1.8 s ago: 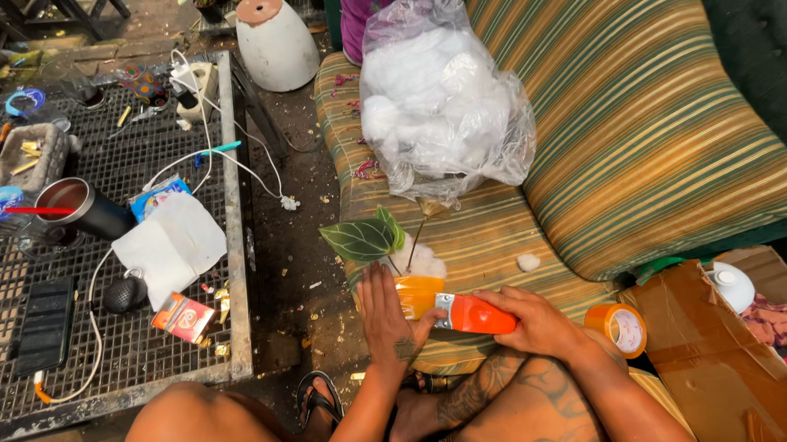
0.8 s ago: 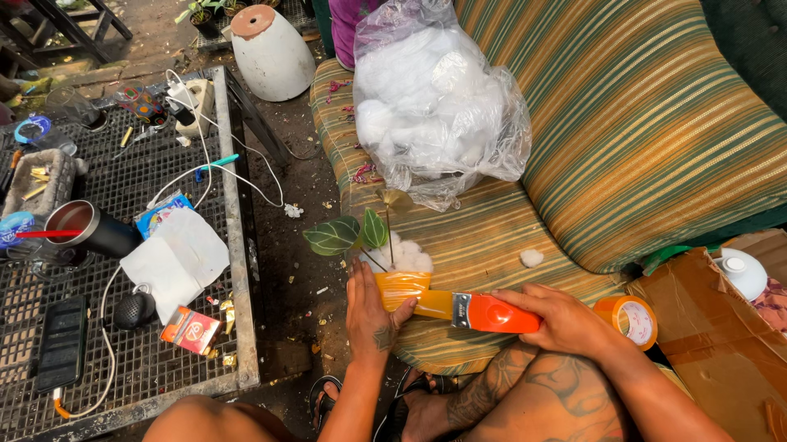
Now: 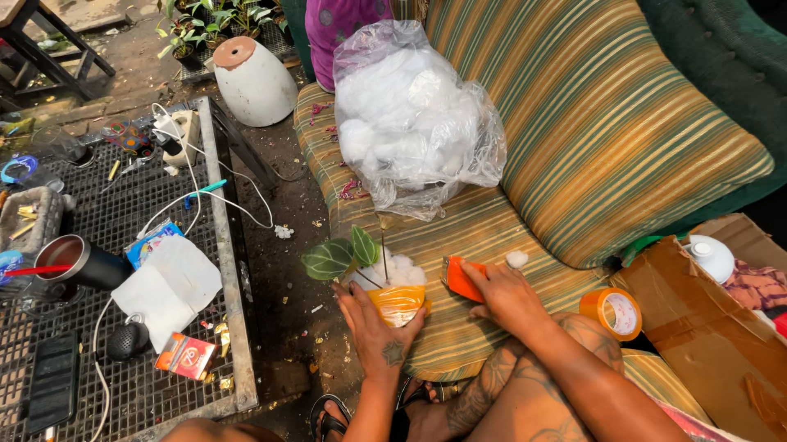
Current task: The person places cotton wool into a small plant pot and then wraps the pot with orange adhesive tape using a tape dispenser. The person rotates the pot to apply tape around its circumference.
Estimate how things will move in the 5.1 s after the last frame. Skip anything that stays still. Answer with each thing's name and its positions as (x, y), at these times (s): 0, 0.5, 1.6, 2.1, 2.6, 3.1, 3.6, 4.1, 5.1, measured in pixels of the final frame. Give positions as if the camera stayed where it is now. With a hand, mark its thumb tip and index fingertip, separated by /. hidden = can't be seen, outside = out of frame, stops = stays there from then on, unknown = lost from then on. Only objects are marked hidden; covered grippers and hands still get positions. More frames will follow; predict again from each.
orange tape dispenser: (469, 279) (476, 287) (476, 287) (476, 287) (476, 287) (476, 287) (459, 281) (480, 292) (512, 266)
left hand: (424, 311)/(352, 283) (417, 328)/(340, 281) (342, 286)/(349, 265) (393, 326)/(390, 314) (393, 326)/(384, 318) (384, 325)/(376, 316) (393, 333)/(385, 315) (402, 332)/(394, 314) (364, 373)/(360, 355)
right hand: (474, 316)/(465, 264) (419, 328)/(418, 251) (394, 329)/(417, 280) (405, 324)/(412, 282) (402, 325)/(405, 287) (401, 328)/(397, 302) (439, 300)/(442, 289) (411, 298)/(418, 290) (513, 295)/(528, 271)

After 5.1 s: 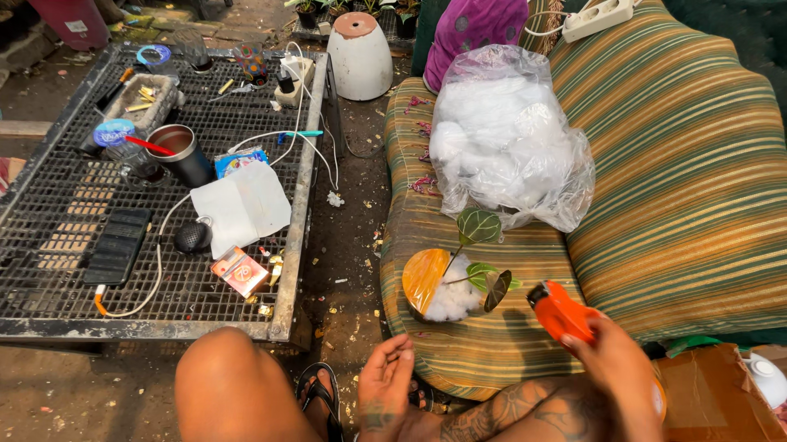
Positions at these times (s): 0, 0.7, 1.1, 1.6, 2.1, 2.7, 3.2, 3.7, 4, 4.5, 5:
orange tape dispenser: (563, 314) (516, 406) (490, 418) (467, 377) (519, 335) (523, 332) (517, 331) (501, 331) (501, 330) stops
left hand: (411, 354)/(408, 336) (466, 417)/(472, 391) (439, 390)/(446, 394) (415, 340)/(422, 345) (387, 267)/(390, 277) (389, 262)/(392, 271) (387, 264)/(389, 273) (398, 277)/(407, 280) (402, 281)/(411, 279) (398, 265)/(407, 250) (473, 303)/(424, 258)
right hand: (566, 340)/(587, 324) (545, 437)/(544, 400) outside/(511, 404) (475, 402)/(482, 359) (524, 362)/(529, 330) (528, 356)/(534, 325) (521, 356)/(528, 326) (505, 356)/(511, 328) stops

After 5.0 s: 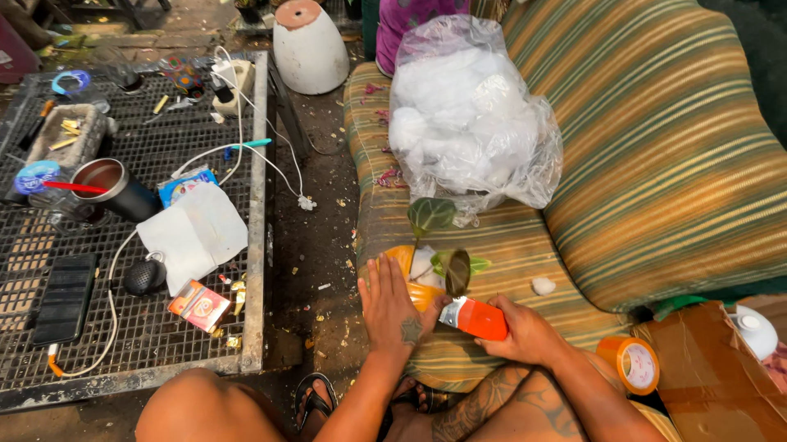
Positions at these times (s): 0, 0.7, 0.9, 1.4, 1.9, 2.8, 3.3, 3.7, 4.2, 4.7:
orange tape dispenser: (476, 318) (492, 325) (482, 322) (470, 314) (496, 324) (452, 418) (441, 386) (476, 351) (475, 346) (466, 338)
left hand: (444, 301)/(389, 260) (433, 296)/(374, 248) (440, 308)/(376, 253) (443, 313)/(384, 256) (449, 319)/(381, 256) (406, 397)/(414, 389) (382, 342)/(387, 340) (349, 293)/(355, 295) (352, 291)/(358, 293) (368, 292)/(374, 289)
right hand: (481, 345)/(489, 315) (502, 347)/(503, 320) (496, 345)/(501, 318) (483, 338)/(496, 312) (508, 351)/(515, 326) (472, 434)/(470, 393) (466, 400)/(465, 361) (493, 371)/(496, 336) (491, 363)/(494, 332) (481, 357)/(484, 329)

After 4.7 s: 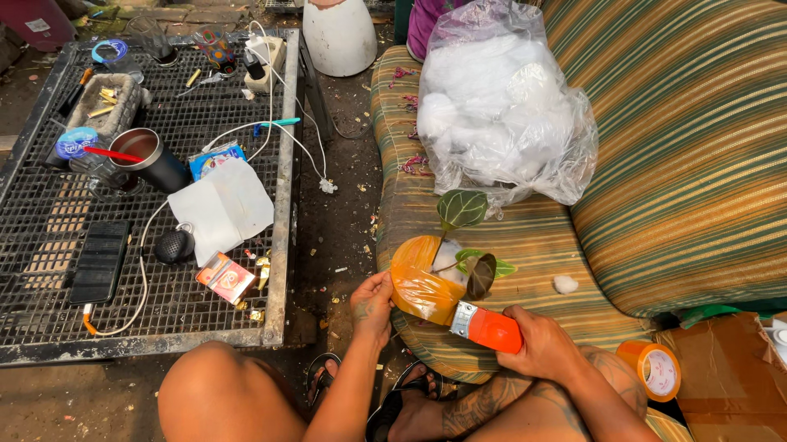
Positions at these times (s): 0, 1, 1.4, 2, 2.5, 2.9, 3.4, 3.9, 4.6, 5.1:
small plant pot with cotton wool and orange tape: (428, 274) (433, 269) (438, 265) (438, 261) (440, 260) (435, 266) (423, 266) (433, 256) (442, 257) (448, 263)
orange tape dispenser: (488, 328) (488, 325) (489, 321) (492, 320) (507, 313) (509, 278) (540, 284) stops
left hand: (388, 276)/(394, 274) (419, 286)/(390, 253) (459, 308)/(405, 252) (457, 294)/(411, 236) (460, 295)/(416, 234) (453, 302)/(420, 240) (429, 308)/(384, 241) (402, 256)/(399, 230) (448, 308)/(440, 284) (452, 280)/(446, 276)
right hand: (501, 349)/(505, 321) (499, 346)/(504, 320) (501, 345)/(508, 314) (502, 345)/(508, 310) (509, 331)/(525, 312) (501, 304)/(526, 279) (442, 316)/(466, 244) (454, 300)/(467, 267) (469, 279)/(464, 265) (466, 293)/(465, 272)

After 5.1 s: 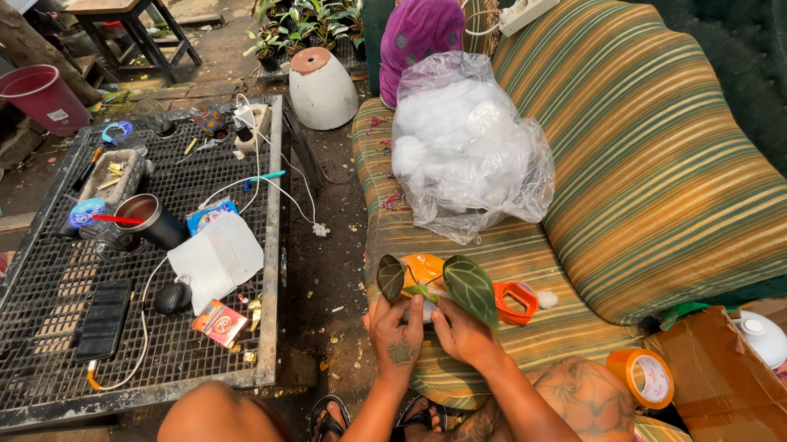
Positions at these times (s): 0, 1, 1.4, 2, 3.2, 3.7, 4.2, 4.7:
orange tape dispenser: (514, 302) (545, 330) (488, 403) (422, 398) (445, 380) (440, 381) (435, 376) (430, 372)
left hand: (421, 301)/(416, 299) (432, 381)/(425, 363) (445, 411)/(446, 385) (375, 341)/(378, 348) (406, 239)/(398, 246) (406, 242)/(401, 248) (406, 249)/(408, 254) (404, 257)/(409, 256)
right hand: (436, 313)/(434, 294) (548, 356)/(558, 336) (512, 431)/(507, 397) (431, 435)/(436, 372) (432, 396)/(462, 362) (428, 393)/(459, 362) (425, 387)/(458, 358) (418, 387)/(450, 354)

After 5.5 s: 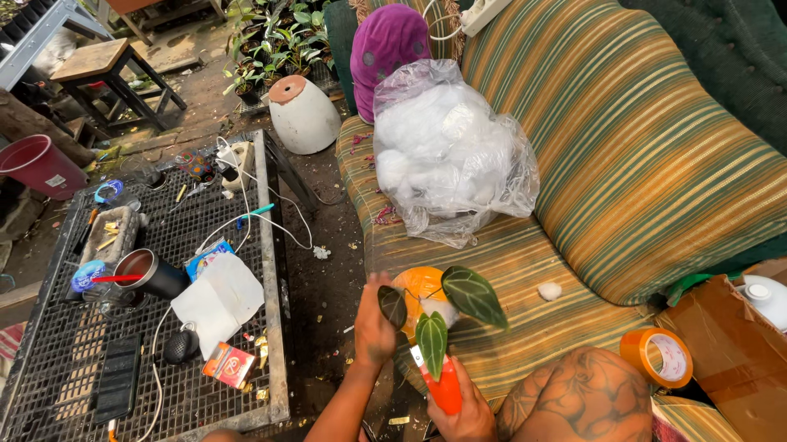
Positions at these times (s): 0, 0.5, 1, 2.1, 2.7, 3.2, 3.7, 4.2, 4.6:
small plant pot with cotton wool and orange tape: (423, 300) (417, 296) (417, 296) (420, 296) (413, 302) (422, 298) (422, 302) (419, 318) (414, 318)
orange tape dispenser: (440, 381) (436, 382) (443, 394) (517, 297) (517, 303) stops
left hand: (396, 306)/(388, 278) (409, 330)/(408, 291) (415, 333)/(408, 287) (392, 322)/(413, 288) (405, 327)/(378, 305) (397, 288)/(397, 272) (397, 309)/(394, 297) (374, 331)/(384, 314) (374, 342)/(377, 316)
right hand: (431, 401)/(457, 358) (430, 402)/(457, 361) (435, 416)/(462, 372) (509, 321)/(500, 293) (449, 302)/(450, 282) (429, 324)/(458, 294) (426, 329)/(455, 287) (435, 320)/(450, 284) (452, 295)/(432, 281)

